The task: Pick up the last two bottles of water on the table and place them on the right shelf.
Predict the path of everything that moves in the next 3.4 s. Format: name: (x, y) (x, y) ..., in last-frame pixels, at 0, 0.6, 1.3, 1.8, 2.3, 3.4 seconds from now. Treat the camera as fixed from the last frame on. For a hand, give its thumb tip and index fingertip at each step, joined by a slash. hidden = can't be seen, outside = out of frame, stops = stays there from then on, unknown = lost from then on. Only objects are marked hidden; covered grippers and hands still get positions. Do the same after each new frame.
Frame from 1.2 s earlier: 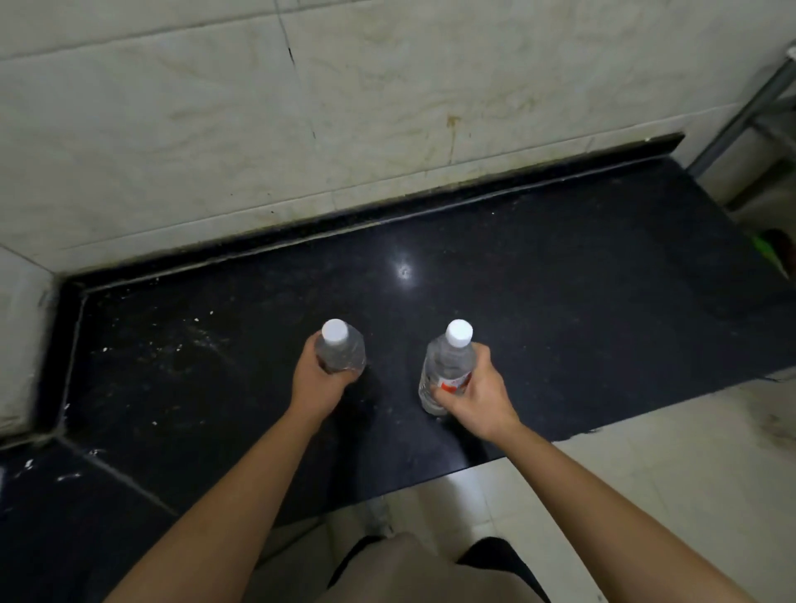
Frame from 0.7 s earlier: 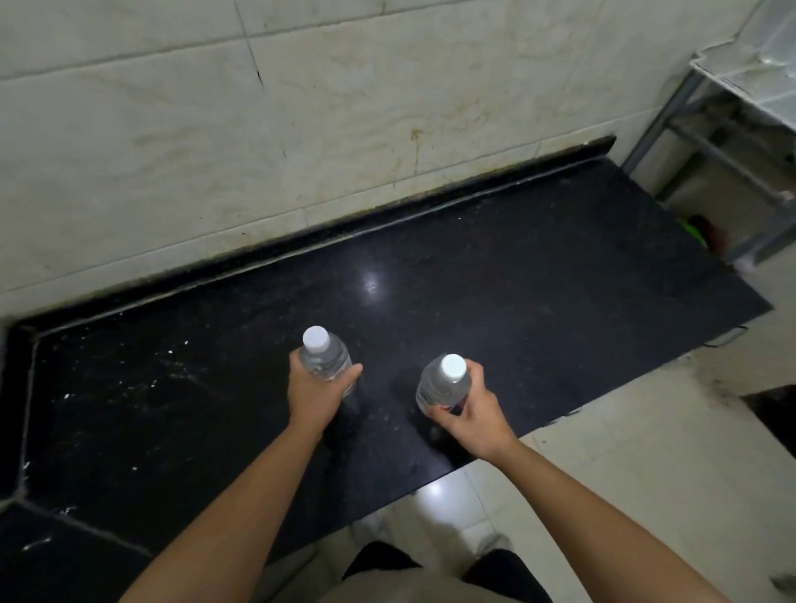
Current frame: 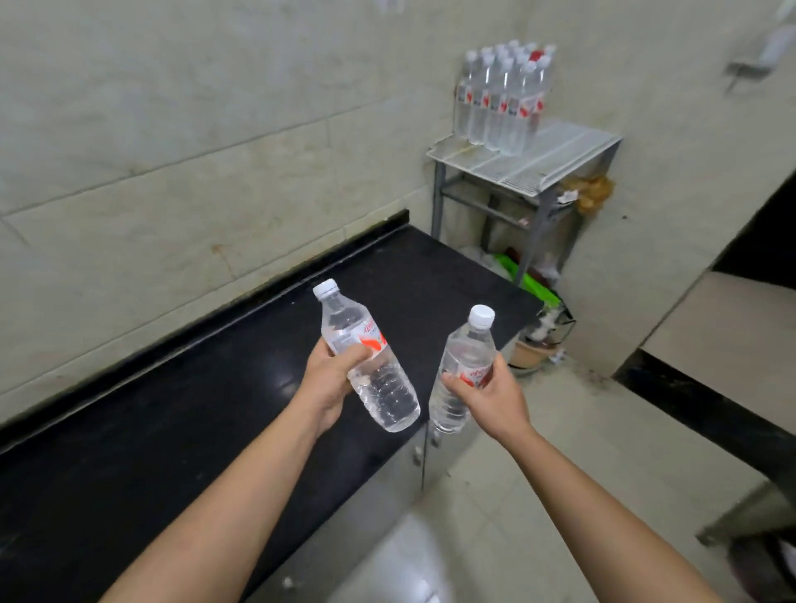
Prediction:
clear water bottle with white cap: (368, 358) (569, 259) (613, 93) (591, 85) (579, 90) (560, 89)
clear water bottle with white cap: (463, 370) (649, 270) (675, 100) (609, 84) (585, 93) (572, 83)
left hand: (373, 355)/(366, 336) (586, 241)/(563, 236) (626, 88)/(612, 72) (602, 81)/(581, 74) (587, 86)/(567, 70) (560, 62)/(547, 52)
right hand: (445, 378)/(468, 355) (634, 269)/(647, 259) (664, 98)/(680, 96) (605, 87)/(607, 75) (587, 104)/(578, 82) (563, 56)/(556, 52)

